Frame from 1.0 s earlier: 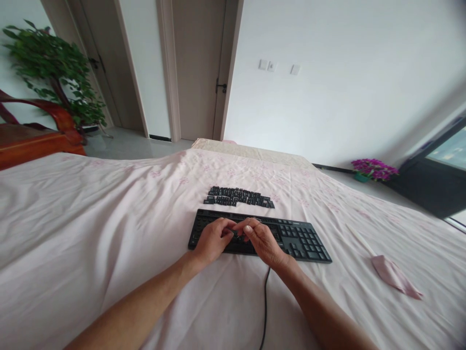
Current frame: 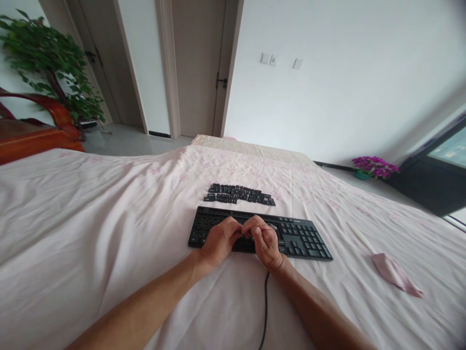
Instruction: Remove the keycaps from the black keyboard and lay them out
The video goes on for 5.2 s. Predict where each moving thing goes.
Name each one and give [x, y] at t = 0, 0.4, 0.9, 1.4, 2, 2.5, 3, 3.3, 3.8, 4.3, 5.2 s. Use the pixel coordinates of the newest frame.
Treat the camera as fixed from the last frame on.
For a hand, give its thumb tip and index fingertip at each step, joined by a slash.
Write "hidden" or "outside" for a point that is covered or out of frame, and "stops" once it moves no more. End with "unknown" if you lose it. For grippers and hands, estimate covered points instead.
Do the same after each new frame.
metal wire keycap puller: [261, 228] [243, 215] [248, 198] [248, 194] [262, 198] [254, 225] [256, 229] [266, 229] [247, 218] [252, 201] [258, 192]
black keycap: hidden [238, 220] [243, 205] [240, 201] hidden hidden hidden hidden hidden hidden hidden
black keycap: hidden hidden hidden hidden hidden hidden hidden hidden [242, 221] [247, 206] hidden
left hand: [242, 232]/[245, 235] [234, 230]/[236, 214] [230, 226]/[233, 210] [229, 227]/[235, 213] [231, 228]/[237, 217] [236, 238]/[246, 229] [250, 239]/[248, 239] [251, 237]/[253, 239] [239, 228]/[241, 212] [235, 225]/[239, 211] [236, 225]/[242, 216]
right hand: [255, 226]/[243, 235] [245, 218]/[240, 219] [247, 205]/[245, 205] [243, 199]/[241, 200] [258, 196]/[247, 202] [253, 225]/[248, 232] [251, 228]/[248, 238] [260, 227]/[255, 237] [250, 219]/[241, 216] [251, 204]/[250, 207] [253, 192]/[249, 200]

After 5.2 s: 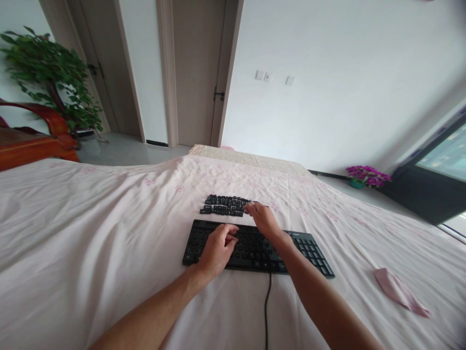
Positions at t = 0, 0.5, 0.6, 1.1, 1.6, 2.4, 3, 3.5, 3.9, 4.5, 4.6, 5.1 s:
metal wire keycap puller: [255, 204] [260, 240] [257, 242] [256, 247] [263, 249] [270, 250] [264, 264] [249, 228] [256, 209] [262, 206] [254, 204] [269, 237]
black keycap: hidden hidden hidden hidden hidden [251, 246] [247, 240] [244, 236] [249, 215] [247, 214] hidden hidden
left hand: [232, 240]/[239, 230] [235, 250]/[247, 240] [237, 249]/[248, 241] [244, 255]/[251, 252] [255, 257]/[252, 256] [250, 249]/[254, 245] [247, 243]/[244, 226] [244, 240]/[240, 220] [240, 242]/[244, 227] [240, 240]/[246, 231] [239, 241]/[246, 234] [248, 252]/[254, 243]
right hand: [249, 204]/[246, 212] [258, 240]/[257, 240] [258, 243]/[256, 243] [255, 248]/[252, 251] [255, 250]/[252, 256] [262, 248]/[256, 251] [255, 251]/[243, 247] [248, 235]/[247, 235] [253, 213]/[251, 213] [249, 212]/[249, 213] [251, 208]/[251, 213] [266, 232]/[258, 241]

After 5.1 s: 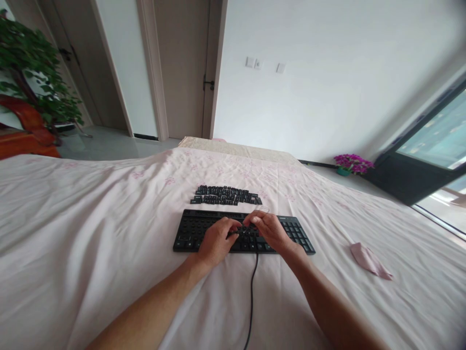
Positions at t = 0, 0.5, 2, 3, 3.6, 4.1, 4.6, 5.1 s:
metal wire keycap puller: [254, 220] [256, 224] [257, 226] [245, 219] [252, 196] [253, 192] [260, 225] [257, 230]
black keycap: hidden hidden [237, 230] [237, 225] [243, 202] hidden hidden hidden
left hand: [235, 235]/[241, 227] [240, 240]/[245, 237] [242, 233]/[242, 232] [236, 228]/[231, 208] [232, 227]/[238, 217] [232, 227]/[239, 219] [240, 238]/[249, 226] [248, 241]/[254, 239]
right hand: [251, 215]/[244, 224] [248, 230]/[243, 239] [249, 227]/[238, 228] [242, 224]/[241, 226] [245, 201]/[243, 202] [251, 190]/[245, 198] [256, 228]/[255, 229] [254, 231]/[252, 234]

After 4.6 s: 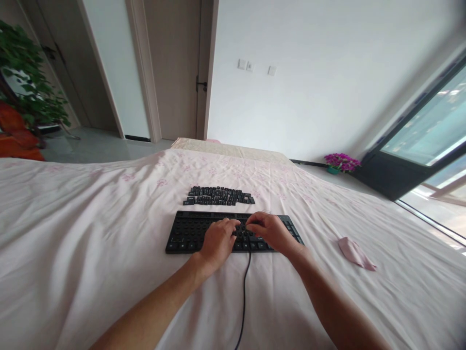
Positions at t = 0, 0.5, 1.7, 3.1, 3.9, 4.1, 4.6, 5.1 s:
metal wire keycap puller: [252, 224] [249, 228] [243, 218] [280, 201] [284, 197] [273, 208] [255, 226] [256, 225]
left hand: [233, 238]/[242, 225] [241, 240]/[246, 238] [237, 230]/[238, 214] [251, 249]/[251, 234] [245, 245]/[245, 231] [244, 245]/[245, 231] [243, 245]/[246, 235] [250, 240]/[244, 238]
right hand: [248, 227]/[247, 227] [246, 230]/[244, 233] [244, 221]/[242, 223] [272, 203]/[273, 200] [281, 202]/[270, 206] [259, 215]/[257, 213] [247, 230]/[248, 228] [245, 235]/[244, 235]

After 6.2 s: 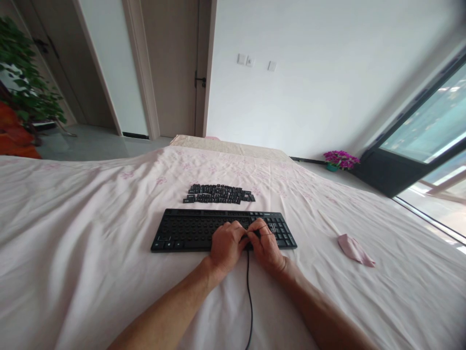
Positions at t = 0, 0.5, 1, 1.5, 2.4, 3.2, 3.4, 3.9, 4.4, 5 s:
metal wire keycap puller: [264, 231] [262, 229] [266, 240] [255, 225] hidden [254, 193] [215, 218] [166, 230] [160, 229] [165, 229]
black keycap: hidden [251, 234] [243, 226] [244, 225] [255, 203] hidden hidden hidden hidden hidden
left hand: [249, 237]/[245, 238] [251, 237]/[247, 236] [243, 234]/[243, 222] [242, 233]/[242, 220] [237, 233]/[246, 224] [207, 195]/[212, 192] [172, 206]/[177, 204] [153, 227]/[160, 221] [152, 229]/[160, 225] [149, 236]/[158, 233]
right hand: [251, 232]/[250, 233] [258, 226]/[255, 231] [254, 230]/[245, 224] [255, 226]/[252, 226] [256, 203]/[255, 202] [248, 189]/[242, 201] [212, 207]/[212, 217] [168, 227]/[163, 227] [152, 236]/[155, 232] [146, 243]/[148, 241]

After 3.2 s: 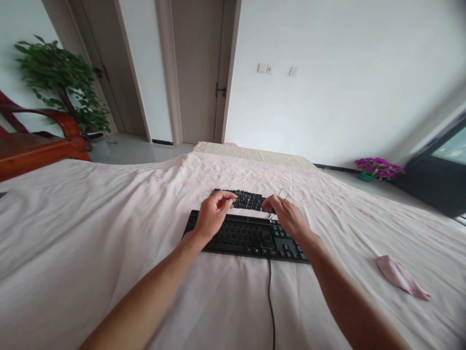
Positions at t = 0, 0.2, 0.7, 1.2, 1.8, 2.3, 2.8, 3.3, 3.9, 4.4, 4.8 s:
metal wire keycap puller: [277, 201] [239, 223] [194, 230] [189, 229] [193, 229] [200, 227] [206, 232] [214, 237] [250, 222] [249, 222] [244, 222]
black keycap: hidden hidden hidden hidden hidden hidden [182, 230] [193, 223] [209, 204] stops
left hand: [232, 201]/[236, 198] [200, 208]/[204, 207] [182, 226]/[187, 222] [181, 229]/[187, 225] [178, 234]/[186, 233] [188, 242]/[190, 243] [185, 231]/[189, 226] [192, 227]/[194, 220] [209, 204]/[211, 202] [210, 205]/[213, 203] [203, 210]/[209, 209]
right hand: [272, 197]/[265, 209] [237, 212]/[236, 222] [196, 227]/[192, 228] [183, 234]/[185, 231] [177, 240]/[179, 238] [182, 238]/[183, 240] [189, 232]/[184, 234] [206, 228]/[197, 228] [235, 223]/[229, 222] [234, 223]/[228, 222] [228, 225]/[223, 226]

